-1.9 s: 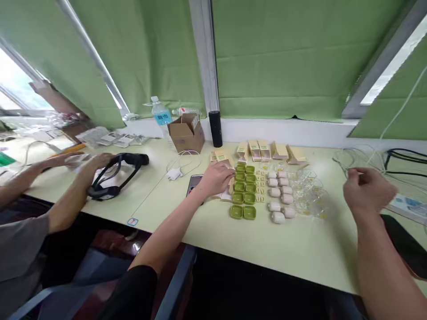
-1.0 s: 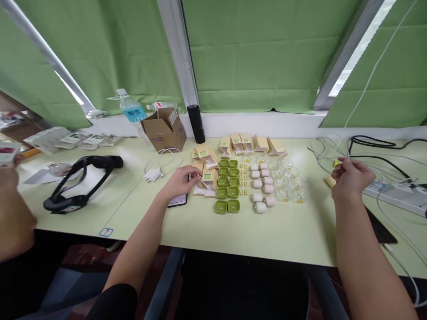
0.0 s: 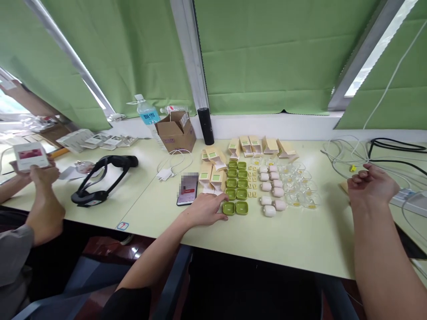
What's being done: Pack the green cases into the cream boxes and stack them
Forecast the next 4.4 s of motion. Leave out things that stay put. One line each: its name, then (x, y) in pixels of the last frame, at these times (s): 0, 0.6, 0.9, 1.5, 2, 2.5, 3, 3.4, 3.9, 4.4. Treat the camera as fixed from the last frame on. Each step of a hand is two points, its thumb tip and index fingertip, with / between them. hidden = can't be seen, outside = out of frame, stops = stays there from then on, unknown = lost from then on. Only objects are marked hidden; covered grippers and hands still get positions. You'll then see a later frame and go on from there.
green square case lid: (228, 209) (226, 174) (234, 156) (236, 165) (238, 168) (245, 174) (250, 177) (254, 181) (255, 185) (255, 186)
small yellow loop handle: (251, 195) (251, 195) (251, 195) (252, 189) (253, 184) (266, 171) (263, 179) (262, 184) (259, 187) hidden
left hand: (227, 219)/(227, 202) (229, 182)/(226, 168) (239, 166)/(232, 153) (239, 173)/(233, 160) (242, 177)/(236, 163) (247, 182)/(245, 166) (248, 182)/(251, 169) (251, 184)/(257, 178) (255, 189)/(260, 180) (257, 192)/(260, 183)
right hand: (365, 169)/(367, 167) (364, 167)/(366, 166) (361, 163)/(361, 166) (257, 194)/(255, 191) (262, 186)/(258, 188) (270, 173)/(271, 171) (265, 181)/(263, 178) (264, 183)/(258, 183) (261, 186)/(255, 186) (261, 187)/(254, 190)

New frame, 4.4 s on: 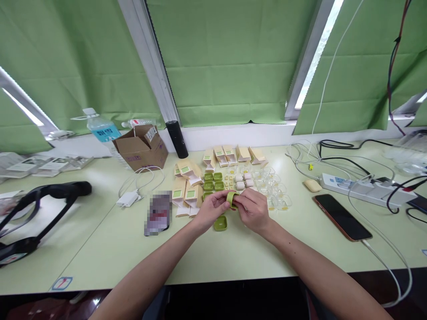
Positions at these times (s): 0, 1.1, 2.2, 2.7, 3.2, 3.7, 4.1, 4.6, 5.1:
green square case lid: (231, 198) (231, 197) (229, 197) (229, 196) (230, 197) (229, 198) (229, 195) (219, 186) (218, 186)
left hand: (232, 205)/(236, 193) (227, 195)/(225, 197) (224, 196)/(231, 193) (224, 198)/(232, 190) (225, 198)/(232, 191) (224, 199)/(233, 191) (224, 197)/(231, 189) (215, 187)/(219, 184) (214, 186)/(217, 182)
right hand: (237, 198)/(230, 203) (232, 202)/(229, 189) (232, 201)/(228, 197) (235, 201)/(227, 197) (235, 202)/(227, 200) (236, 202)/(226, 197) (235, 201)/(227, 194) (248, 213)/(248, 210) (254, 221)/(250, 219)

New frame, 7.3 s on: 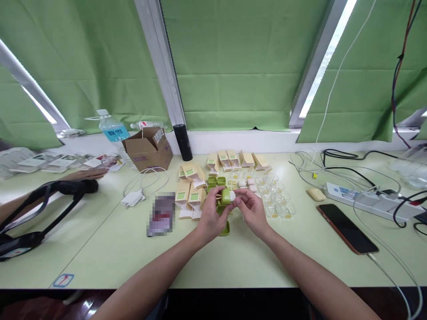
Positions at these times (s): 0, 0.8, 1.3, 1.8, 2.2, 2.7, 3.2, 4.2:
green square case lid: (226, 196) (226, 197) (226, 198) (226, 198) (227, 197) (228, 194) (219, 182) (218, 183)
white rounded insert: (232, 196) (230, 201) (229, 199) (229, 200) (230, 198) (231, 194) (224, 181) (223, 183)
left hand: (230, 205)/(224, 188) (232, 199)/(235, 191) (233, 203)/(235, 189) (231, 201)/(236, 193) (231, 203)/(234, 192) (226, 194)/(232, 187) (220, 182)/(222, 176) (219, 184)/(220, 176)
right hand: (233, 199)/(233, 195) (233, 205)/(227, 194) (235, 205)/(230, 192) (232, 206)/(228, 191) (233, 204)/(229, 190) (235, 200)/(234, 187) (246, 190)/(246, 177) (276, 204)/(276, 208)

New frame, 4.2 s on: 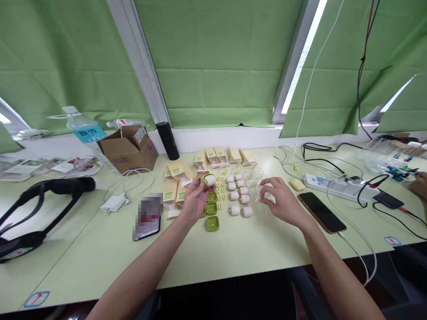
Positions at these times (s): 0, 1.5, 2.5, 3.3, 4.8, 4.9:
green square case lid: (205, 181) (220, 190) (225, 187) (235, 226) (231, 230) (231, 230)
small yellow loop handle: hidden (218, 185) hidden (234, 223) (231, 228) (231, 228)
white rounded insert: (210, 180) (222, 196) (225, 193) hidden hidden hidden
clear plastic case body: (264, 199) (223, 200) (225, 195) (234, 235) (231, 238) (231, 238)
cream box with green label: (200, 160) (200, 160) (200, 160) (199, 159) (210, 163) (215, 165)
left hand: (206, 182)/(207, 174) (217, 194)/(217, 179) (223, 199)/(220, 184) (202, 175)/(203, 165) (212, 189)/(219, 172) (214, 193)/(223, 176)
right hand: (261, 197)/(262, 200) (228, 197)/(224, 183) (227, 194)/(230, 183) (240, 235)/(233, 216) (222, 190)/(219, 170) (221, 192)/(216, 174)

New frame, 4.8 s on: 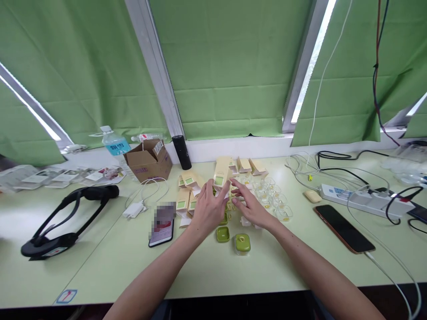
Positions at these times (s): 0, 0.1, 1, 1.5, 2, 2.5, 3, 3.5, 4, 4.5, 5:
cream box with green label: (222, 172) (226, 174) (229, 186) (229, 188) (230, 188) (232, 185) (228, 188) stops
left hand: (223, 198)/(230, 182) (225, 203)/(233, 186) (225, 204)/(226, 189) (225, 202)/(225, 190) (228, 203)/(227, 189) (236, 217)/(228, 186) (227, 205)/(223, 188) (226, 203)/(222, 190) stops
right hand: (233, 199)/(230, 179) (232, 202)/(227, 184) (239, 201)/(230, 191) (236, 202)/(230, 190) (236, 201)/(231, 190) (237, 198)/(234, 187) (236, 202)/(229, 190) stops

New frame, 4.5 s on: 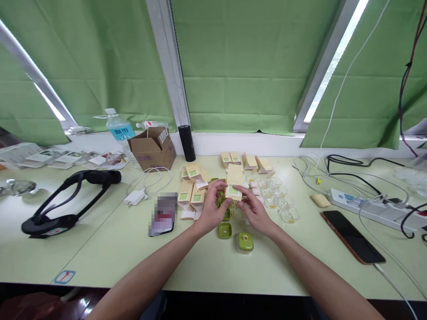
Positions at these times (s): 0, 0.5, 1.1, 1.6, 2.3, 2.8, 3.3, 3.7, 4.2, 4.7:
green square case lid: (246, 241) (246, 241) (246, 241) (246, 241) (246, 241) (244, 239) (263, 189) (284, 193) (280, 210) (263, 219)
small yellow loop handle: (246, 237) (246, 237) (246, 237) (246, 237) (246, 237) (244, 237) (272, 186) (293, 188) (290, 206) (270, 214)
white rounded insert: hidden hidden hidden hidden hidden hidden hidden (277, 198) (271, 213) (252, 218)
clear plastic case body: (246, 250) (246, 250) (246, 250) (246, 250) (246, 250) (244, 249) (256, 195) (275, 200) (270, 215) (251, 219)
cream box with green label: (234, 183) (234, 183) (233, 183) (232, 183) (222, 179) (224, 183) (235, 194) (251, 230) (247, 231) (247, 233)
left hand: (231, 197)/(227, 185) (231, 196)/(228, 188) (232, 199)/(227, 191) (228, 199)/(225, 190) (225, 190)/(212, 175) (226, 193)/(212, 166) (233, 205)/(229, 175) (240, 235)/(262, 216) (238, 236)/(257, 227) (246, 231)/(252, 220)
right hand: (238, 201)/(232, 187) (239, 200)/(232, 189) (239, 200)/(231, 190) (236, 206)/(230, 189) (239, 206)/(236, 189) (249, 252)/(239, 235) (260, 197)/(260, 182) (282, 200)/(280, 184) (276, 218)/(275, 198) (258, 228)/(255, 206)

